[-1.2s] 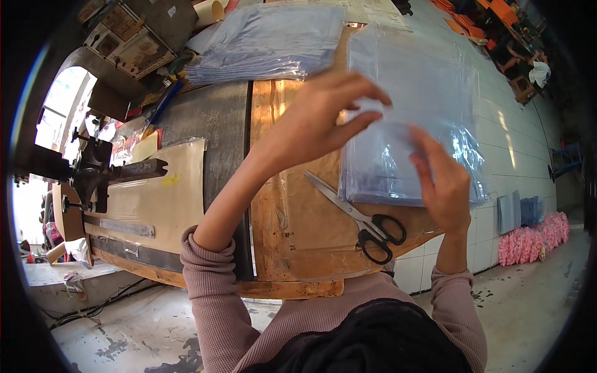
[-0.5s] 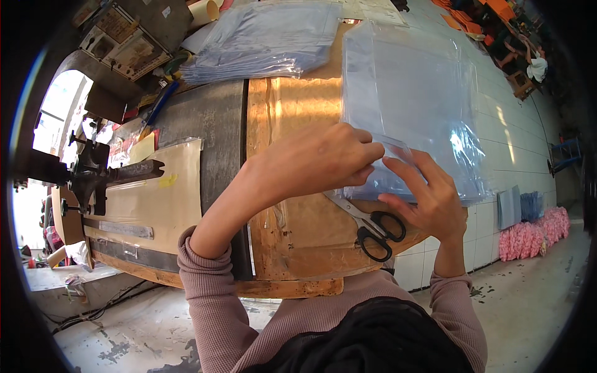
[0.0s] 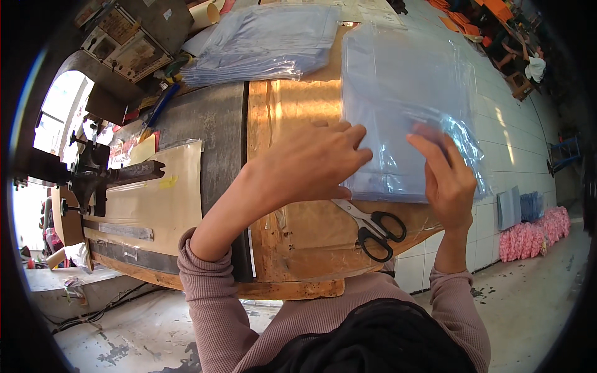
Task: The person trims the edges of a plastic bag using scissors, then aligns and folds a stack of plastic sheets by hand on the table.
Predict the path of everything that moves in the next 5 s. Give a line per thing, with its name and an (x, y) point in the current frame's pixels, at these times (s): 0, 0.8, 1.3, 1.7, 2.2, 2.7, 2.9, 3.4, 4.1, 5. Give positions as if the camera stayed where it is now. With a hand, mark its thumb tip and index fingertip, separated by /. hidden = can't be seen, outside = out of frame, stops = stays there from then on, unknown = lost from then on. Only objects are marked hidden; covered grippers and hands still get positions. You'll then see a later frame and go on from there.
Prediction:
left hand: (356, 183)/(352, 161) (362, 191)/(360, 162) (370, 170)/(370, 153) (374, 133)/(365, 122) (353, 174)/(356, 153) (378, 147)/(379, 135) (378, 136)/(379, 127) (384, 133)/(382, 123) (349, 187)/(323, 162) (369, 157)/(341, 151)
right hand: (431, 157)/(417, 136) (429, 158)/(417, 133) (388, 187)/(401, 142) (403, 158)/(412, 142) (392, 174)/(411, 139) (378, 179)/(399, 141) (377, 174)/(400, 134) (394, 149)/(404, 134) (410, 133)/(416, 126) (394, 160)/(384, 138)

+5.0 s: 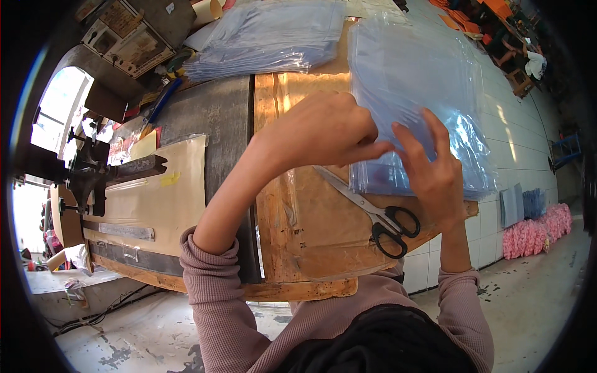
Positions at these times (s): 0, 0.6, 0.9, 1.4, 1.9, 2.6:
stack of clear bluish plastic sheets: (416, 108) (417, 109) (414, 106) (405, 107) (404, 97) (400, 110)
left hand: (382, 147)/(353, 141) (376, 151)/(366, 139) (381, 146)/(364, 132) (382, 165)/(375, 167) (395, 142)/(385, 143) (367, 179)/(368, 151)
right hand: (406, 150)/(397, 127) (412, 155)/(403, 133) (410, 149)/(398, 122) (429, 142)/(412, 129) (403, 162)/(421, 121) (425, 130)/(399, 114)

